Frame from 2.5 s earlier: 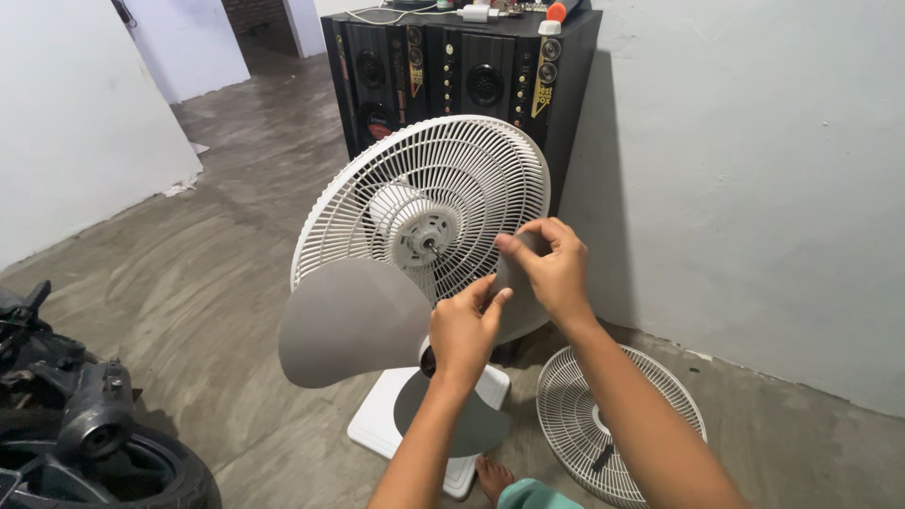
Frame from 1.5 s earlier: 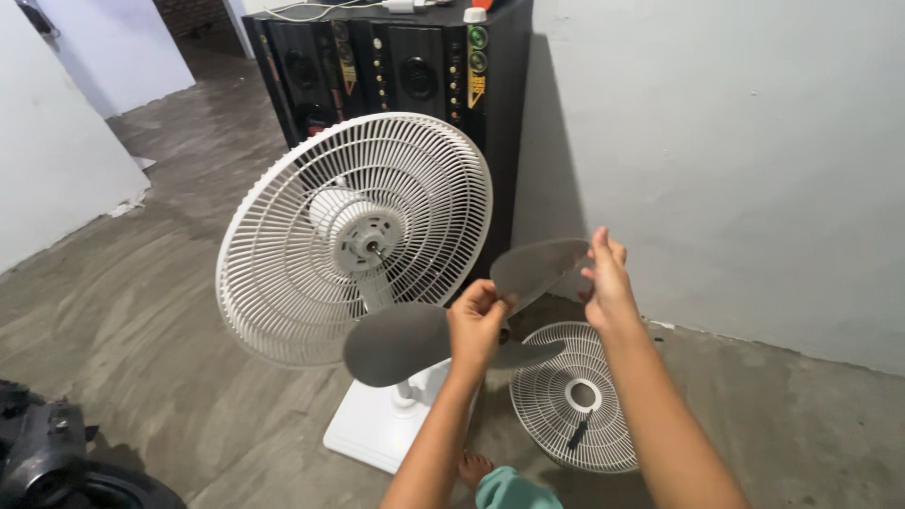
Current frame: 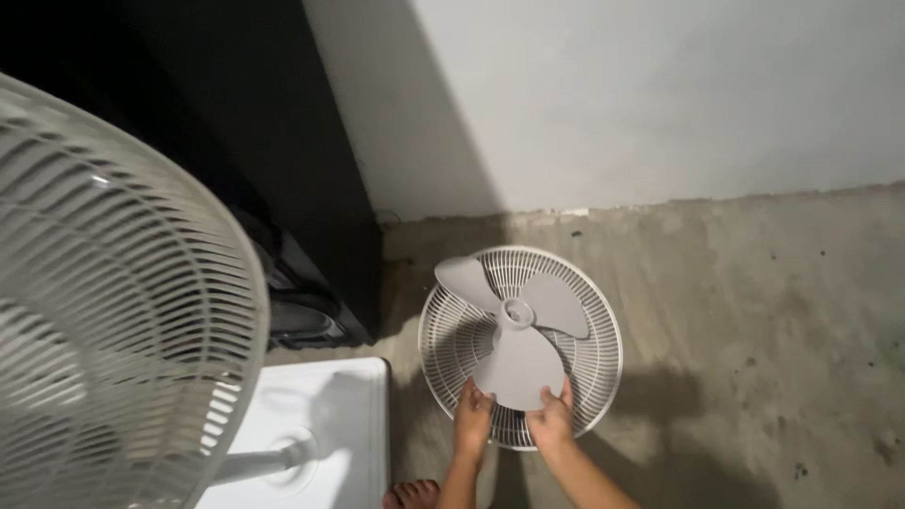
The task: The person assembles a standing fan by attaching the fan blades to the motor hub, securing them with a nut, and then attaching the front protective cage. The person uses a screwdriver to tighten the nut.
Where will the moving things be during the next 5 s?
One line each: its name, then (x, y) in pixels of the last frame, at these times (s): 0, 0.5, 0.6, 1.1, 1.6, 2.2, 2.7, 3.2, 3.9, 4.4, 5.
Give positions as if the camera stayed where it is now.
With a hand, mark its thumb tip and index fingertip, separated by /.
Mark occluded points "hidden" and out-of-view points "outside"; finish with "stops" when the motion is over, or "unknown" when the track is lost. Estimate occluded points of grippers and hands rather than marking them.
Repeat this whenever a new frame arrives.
grey three-blade fan propeller: (516, 315) (516, 322) (515, 324) (509, 342) (520, 373) stops
white rear fan grille with slotted hub: (42, 346) (42, 346) (42, 346) (42, 346) (42, 346) (42, 346) (26, 304) (35, 304) (25, 285) (23, 291) (22, 293)
left hand: (490, 397)/(470, 378) (492, 409)/(490, 387) (491, 410)/(491, 390) (475, 413)/(477, 406) (367, 379)/(362, 350) unknown
right hand: (543, 385)/(560, 367) (543, 392)/(556, 373) (543, 394)/(555, 374) (540, 394)/(540, 382) (453, 337)/(446, 323) outside outside outside outside outside outside

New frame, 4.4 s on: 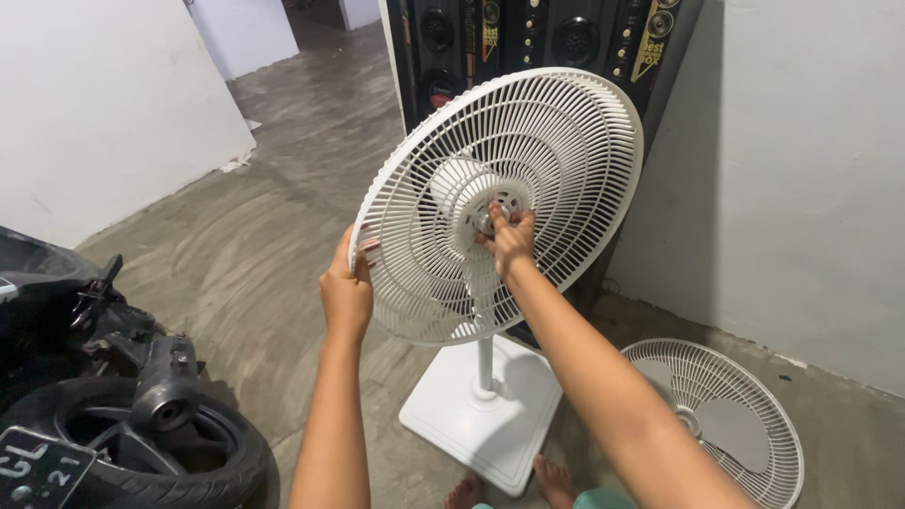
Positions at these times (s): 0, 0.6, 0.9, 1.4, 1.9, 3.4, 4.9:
left hand: (364, 248)/(356, 221) (363, 252)/(357, 220) (362, 250)/(360, 217) (361, 251)/(360, 221) (360, 250)/(355, 221) (358, 230)/(366, 215) (359, 227)/(365, 211)
right hand: (492, 204)/(507, 213) (482, 210)/(500, 203) (480, 215)/(503, 200) (477, 237)/(503, 205) (483, 226)/(518, 212) (483, 237)/(512, 212) (478, 235)/(512, 227)

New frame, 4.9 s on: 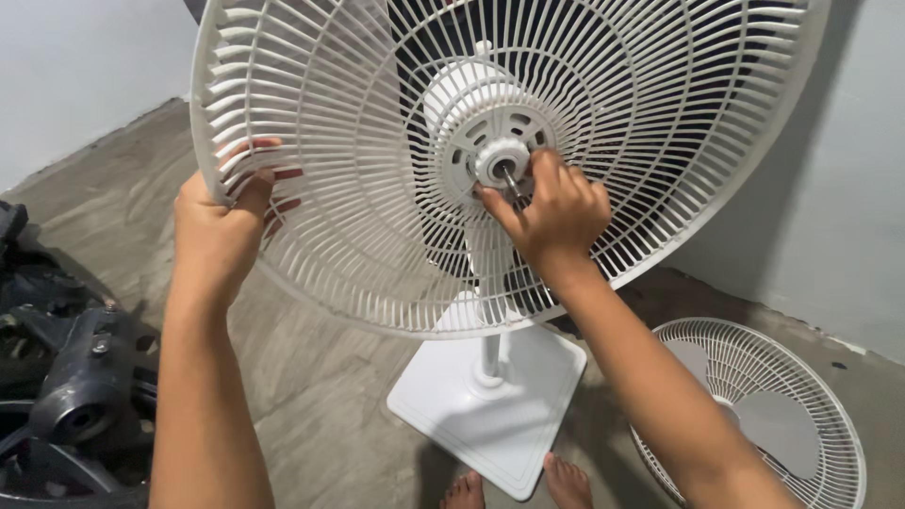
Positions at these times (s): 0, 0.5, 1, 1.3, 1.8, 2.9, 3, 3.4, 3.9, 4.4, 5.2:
left hand: (266, 172)/(277, 145) (266, 172)/(276, 146) (270, 173)/(281, 148) (267, 171)/(277, 145) (270, 192)/(280, 152) (258, 188)/(268, 149) (251, 192)/(260, 151) (257, 206)/(266, 167) (255, 192)/(267, 150) (254, 197)/(263, 158) (258, 208)/(264, 168)
right hand: (476, 191)/(529, 179) (470, 190)/(531, 167) (468, 189)/(529, 166) (472, 187)/(536, 161) (472, 138)/(527, 142) (472, 179)/(514, 150) (479, 172)/(534, 128) (475, 149)/(548, 112) (497, 184)/(482, 150) (506, 144)/(542, 158) (501, 191)/(486, 179)

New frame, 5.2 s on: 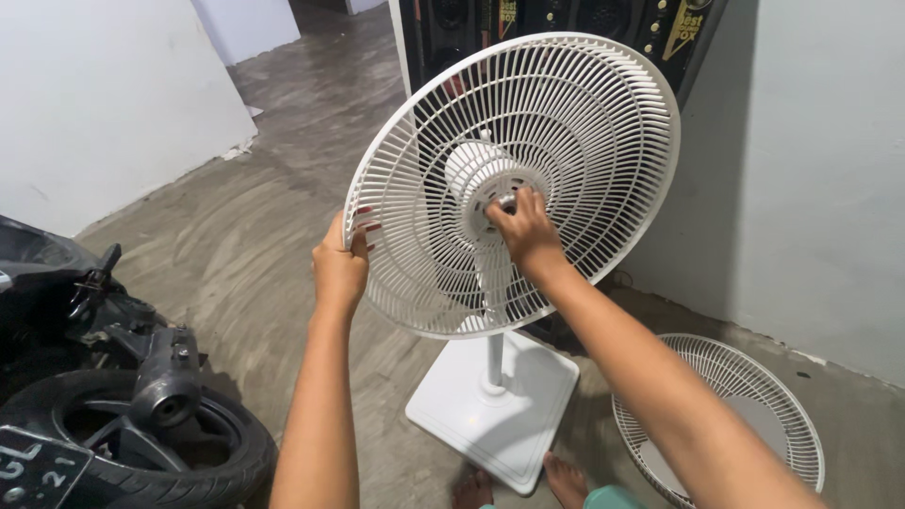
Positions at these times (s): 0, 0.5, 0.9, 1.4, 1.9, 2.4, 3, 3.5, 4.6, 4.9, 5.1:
right hand: (504, 218)/(494, 210) (500, 195)/(524, 202) (486, 211)/(510, 199) (496, 196)/(523, 191) (484, 207)/(510, 194) (482, 213)/(518, 188) (494, 223)/(503, 204) (522, 191)/(519, 209) (498, 198)/(524, 192) (495, 242)/(496, 212) (483, 226)/(516, 196)

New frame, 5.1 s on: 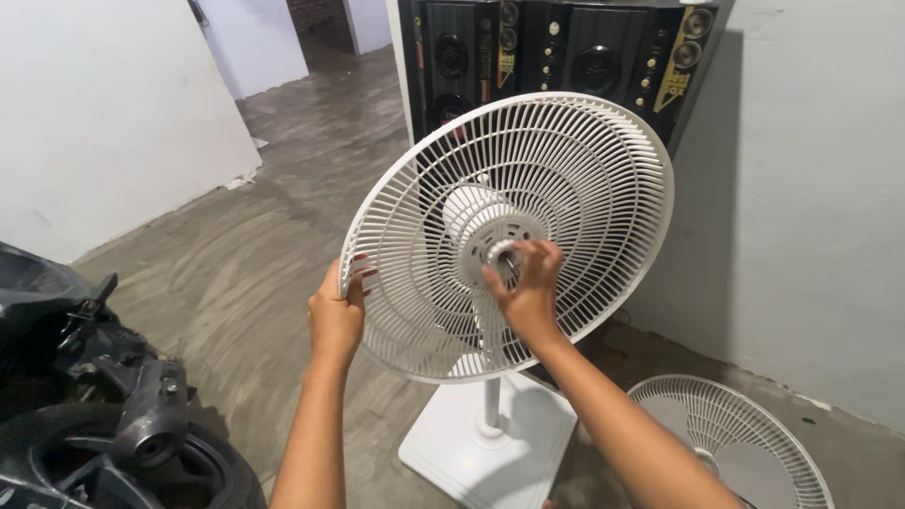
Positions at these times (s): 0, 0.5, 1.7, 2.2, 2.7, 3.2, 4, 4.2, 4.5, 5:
white plastic lock nut: (503, 254) (500, 250) (504, 253) (502, 254) (508, 261) (558, 275) (677, 267) (674, 264) hidden hidden
right hand: (483, 270)/(517, 242) (488, 257)/(510, 232) (483, 279)/(499, 251) (515, 239)/(514, 240) (500, 279)/(496, 262) (551, 287)/(562, 259) (653, 259)/(664, 256) (660, 253)/(665, 254) (666, 255)/(670, 257) (667, 260)/(671, 262)

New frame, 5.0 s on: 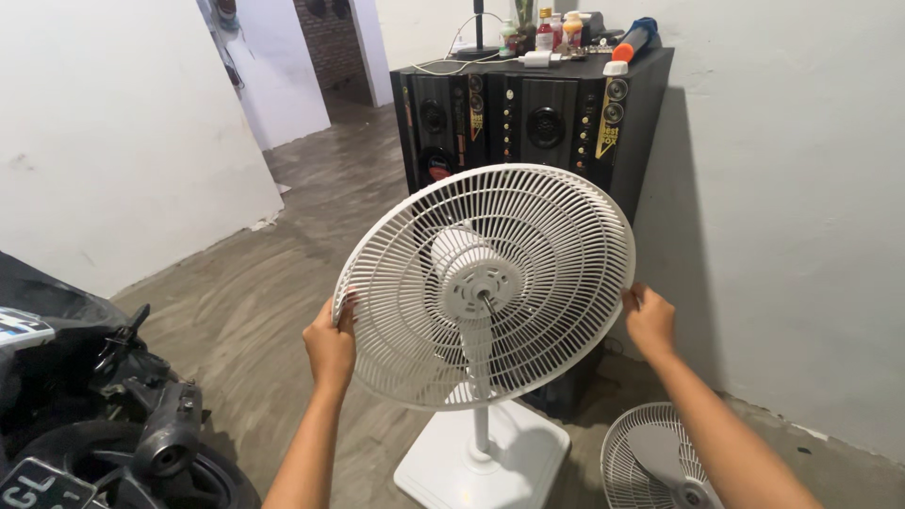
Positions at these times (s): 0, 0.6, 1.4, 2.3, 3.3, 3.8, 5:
white rear fan grille with slotted hub: (484, 287) (483, 293) (680, 307) (786, 479) outside (712, 506) (803, 500)
left hand: (351, 299)/(346, 287) (351, 292)/(345, 276) (474, 308)/(477, 287) (652, 460)/(653, 457) (623, 499)/(624, 499) (628, 492)/(619, 489) (691, 299)/(681, 275)
right hand: (625, 291)/(630, 293) (621, 309)/(626, 310) outside outside outside/(735, 504) outside/(736, 503) (802, 319)/(838, 299)

